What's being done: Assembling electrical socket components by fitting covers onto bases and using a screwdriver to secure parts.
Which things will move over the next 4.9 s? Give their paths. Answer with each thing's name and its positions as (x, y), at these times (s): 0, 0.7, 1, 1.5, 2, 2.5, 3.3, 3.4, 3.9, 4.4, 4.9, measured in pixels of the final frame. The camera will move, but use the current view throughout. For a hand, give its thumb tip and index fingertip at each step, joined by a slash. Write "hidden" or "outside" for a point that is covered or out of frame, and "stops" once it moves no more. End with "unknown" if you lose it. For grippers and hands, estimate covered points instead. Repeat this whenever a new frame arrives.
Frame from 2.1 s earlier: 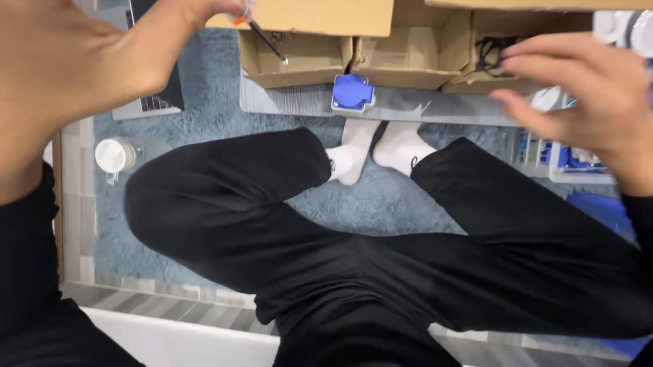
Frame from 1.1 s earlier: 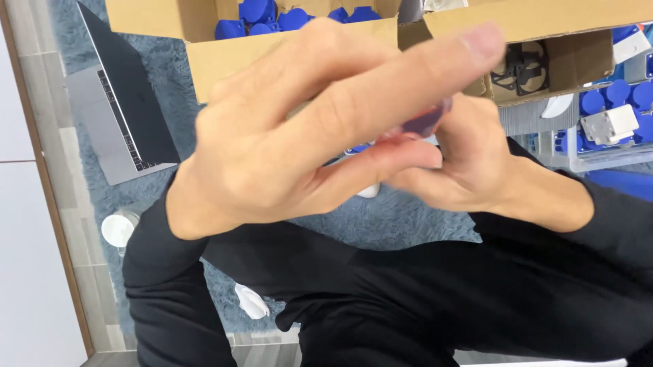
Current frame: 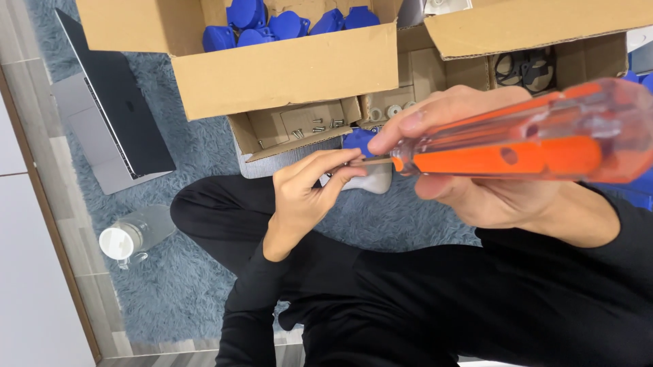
orange-handled screwdriver: (490, 146) (462, 170) (357, 183) (328, 194) (323, 208) (356, 189) (398, 184) (404, 182) (389, 173) (393, 174) (393, 194)
small metal screw: (345, 165) (354, 179) hidden hidden hidden hidden hidden hidden hidden hidden hidden
left hand: (361, 170)/(356, 150) (374, 196)/(367, 165) (354, 204)/(312, 135) (383, 204)/(378, 187) (370, 236)/(339, 211) (405, 202)/(405, 183) (437, 197)/(442, 180) (426, 198)/(448, 194) (430, 201)/(438, 183) (425, 253)/(444, 196) (384, 202)/(434, 188)
right hand: (419, 192)/(405, 132) (406, 223)/(395, 170) (368, 201)/(369, 171) (362, 205)/(358, 168) (413, 149)/(356, 140) (393, 154)/(362, 143) (386, 161)/(382, 157) (391, 159)/(385, 151) (395, 159)/(385, 150) (397, 164)/(382, 148) (388, 168)/(383, 157)

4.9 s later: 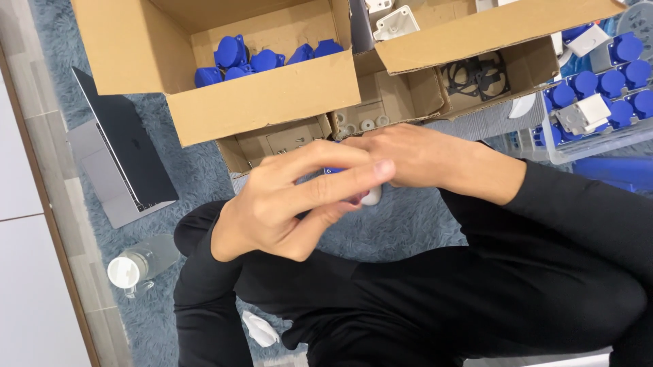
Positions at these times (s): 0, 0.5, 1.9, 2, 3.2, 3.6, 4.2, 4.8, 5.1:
orange-handled screwdriver: (352, 189) (346, 180) (344, 177) (343, 180) (352, 171) (349, 172) (357, 181) (353, 174) (347, 171)
left hand: (349, 198)/(380, 177) (382, 204)/(373, 182) (365, 209)/(384, 179) (393, 209)/(381, 179) (376, 212)/(396, 179) (347, 181)/(379, 159) (367, 185)/(381, 172) (347, 192)/(387, 188) (389, 201)/(383, 169)
right hand: (364, 175)/(360, 167) (376, 171)/(357, 163) (369, 170)/(350, 155) (375, 168)/(352, 160) (374, 167)/(377, 163) (371, 169)/(358, 162) (366, 176)/(354, 159) (367, 172)/(358, 161) (372, 175)/(349, 160)

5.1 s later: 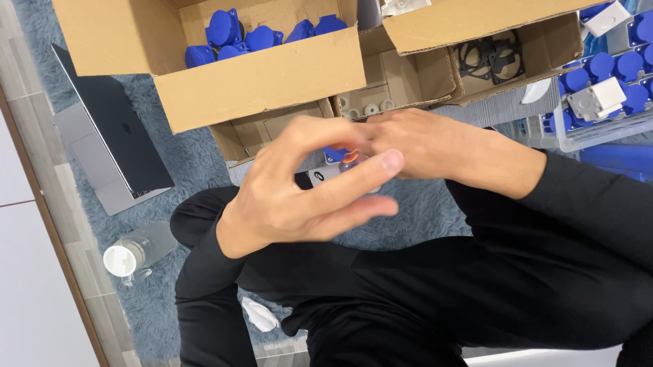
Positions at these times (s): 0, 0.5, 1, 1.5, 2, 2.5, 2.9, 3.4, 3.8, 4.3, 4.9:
orange-handled screwdriver: (353, 161) (357, 164) (369, 172) (365, 167) (369, 168) (385, 182) (382, 169) (382, 163) (374, 198) (376, 209) (380, 222)
left hand: (398, 194)/(394, 160) (355, 181)/(389, 165) (383, 185)/(398, 178) (397, 177)/(402, 163) (397, 200)/(408, 175) (376, 183)/(402, 172) (405, 180)/(412, 166) (385, 184)/(403, 144) (378, 196)/(380, 181) (384, 202)/(390, 197) (384, 230)/(403, 211)
right hand: (377, 163)/(353, 147) (369, 169)/(358, 152) (373, 198)/(370, 168) (374, 164)/(365, 155) (369, 171)/(364, 158) (381, 174)/(374, 159) (374, 163)/(370, 146) (383, 167)/(389, 162) (373, 159)/(362, 147) (363, 156)/(357, 145) (363, 166)/(345, 147)

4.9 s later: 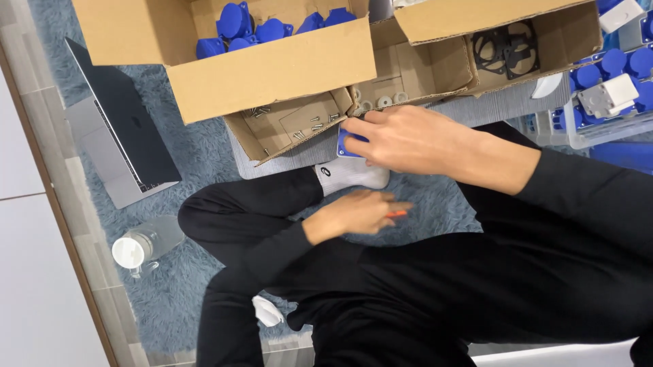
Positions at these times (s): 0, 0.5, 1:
orange-handled screwdriver: (388, 214) (369, 212) (382, 206)
socket with blue cover and white base: (355, 141) (359, 137) (343, 177)
left hand: (391, 223)/(410, 205) (386, 214)/(394, 197) (299, 172)/(354, 169)
right hand: (372, 157)/(355, 137) (368, 143)/(356, 144) (374, 186)/(332, 177)

